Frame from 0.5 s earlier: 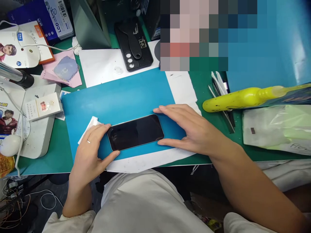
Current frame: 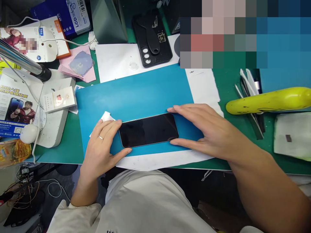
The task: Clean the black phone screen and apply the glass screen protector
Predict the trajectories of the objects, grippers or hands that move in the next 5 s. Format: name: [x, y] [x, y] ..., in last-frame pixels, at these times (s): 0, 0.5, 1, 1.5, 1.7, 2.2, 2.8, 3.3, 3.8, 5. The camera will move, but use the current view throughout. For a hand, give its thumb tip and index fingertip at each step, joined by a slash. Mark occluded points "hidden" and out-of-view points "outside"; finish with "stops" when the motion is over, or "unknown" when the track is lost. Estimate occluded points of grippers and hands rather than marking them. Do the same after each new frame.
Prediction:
white cleaning wipe: [105, 118] [105, 118] [104, 122] [129, 139] [127, 136] [127, 132] [123, 135] [124, 133] [124, 134] [145, 139]
left hand: [130, 147]/[125, 123] [131, 146]/[125, 123] [102, 130]/[105, 125] [129, 151]/[129, 138] [132, 149]/[128, 134] [129, 143]/[126, 128] [129, 145]/[121, 130] [131, 145]/[121, 131] [133, 146]/[122, 132] [130, 144]/[130, 130]
right hand: [171, 139]/[172, 107] [171, 139]/[169, 110] [174, 139]/[170, 110] [174, 139]/[170, 110] [174, 138]/[168, 110] [173, 139]/[168, 110] [174, 140]/[170, 109] [177, 140]/[173, 108] stops

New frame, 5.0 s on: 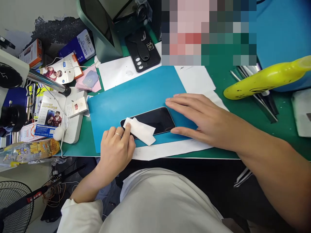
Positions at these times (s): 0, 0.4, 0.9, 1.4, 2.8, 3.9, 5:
white cleaning wipe: [140, 131] [130, 134] [131, 129] [133, 131] [165, 119] [152, 131] [141, 116]
left hand: [130, 136]/[130, 126] [129, 146]/[132, 142] [128, 143]/[130, 143] [128, 144]/[130, 150] [170, 136]/[168, 139] [141, 147]/[145, 151] [140, 132]/[142, 134]
right hand: [170, 130]/[163, 105] [138, 145]/[127, 136] [132, 141]/[124, 134] [133, 141]/[125, 133] [177, 134]/[164, 124] [150, 145]/[142, 134] [150, 127]/[139, 115]

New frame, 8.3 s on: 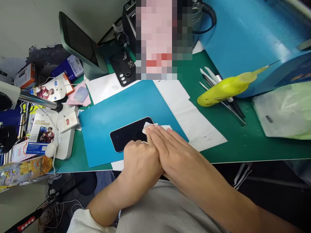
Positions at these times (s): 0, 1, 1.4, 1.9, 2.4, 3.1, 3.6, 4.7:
white cleaning wipe: [153, 127] [118, 141] [117, 140] [124, 137] [129, 126] [147, 137] [117, 123] [120, 119]
left hand: [150, 153]/[151, 151] [118, 163]/[122, 170] [117, 161]/[122, 166] [121, 160]/[124, 167] [129, 146]/[128, 148] [136, 151]/[139, 145] [120, 152]/[112, 140] [122, 149]/[114, 134]
right hand: [163, 151]/[144, 130] [120, 155]/[114, 147] [121, 155]/[113, 144] [126, 152]/[116, 140] [133, 150]/[119, 129] [153, 154]/[141, 142] [120, 126]/[113, 127] [150, 123]/[145, 123]

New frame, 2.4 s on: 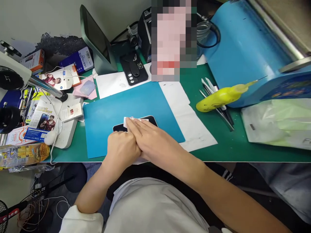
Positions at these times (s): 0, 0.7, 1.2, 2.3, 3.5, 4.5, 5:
white cleaning wipe: [132, 121] [149, 131] [124, 115] [126, 113] stops
left hand: [131, 139]/[129, 142] [138, 143]/[141, 139] [121, 144]/[115, 132] [123, 142]/[117, 126] stops
right hand: [134, 142]/[124, 121] [153, 147]/[144, 135] [128, 117]/[120, 118] [153, 119]/[149, 119] [153, 121]/[148, 120] [150, 123]/[146, 119] [148, 120]/[148, 120]

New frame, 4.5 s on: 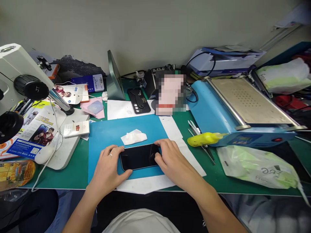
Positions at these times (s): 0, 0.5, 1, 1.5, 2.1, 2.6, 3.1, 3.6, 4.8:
white cleaning wipe: [134, 137] [134, 137] [134, 137] [134, 137] [134, 137] [134, 137] [132, 137] [145, 143] [123, 157]
black-rimmed glass screen protector: [139, 157] [139, 157] [141, 158] [142, 158] [144, 159] [150, 162] [114, 131] [115, 138] [118, 139]
left hand: [127, 167]/[124, 149] [128, 167]/[126, 148] [128, 168]/[125, 149] [128, 168]/[126, 149] [128, 169]/[125, 147] [130, 170]/[127, 148] [101, 146]/[99, 137] [108, 134]/[108, 139] [117, 186]/[123, 184]
right hand: [158, 151]/[153, 146] [156, 147]/[154, 147] [156, 143]/[157, 151] [155, 139]/[157, 147] [156, 138]/[158, 148] [168, 147]/[160, 150] [140, 140]/[135, 134] [148, 153]/[148, 156] [120, 188]/[120, 162]

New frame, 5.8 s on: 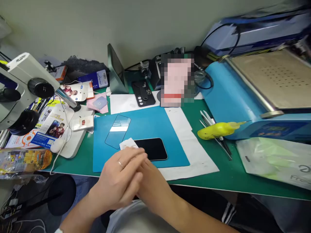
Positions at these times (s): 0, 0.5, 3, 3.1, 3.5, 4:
white cleaning wipe: [132, 142] [129, 137] [154, 141] [150, 143] [141, 144] [142, 154]
left hand: [137, 177]/[149, 157] [150, 167]/[141, 143] [185, 178]/[166, 149] [176, 174]/[158, 146] [155, 180]/[152, 155] [147, 170]/[143, 149]

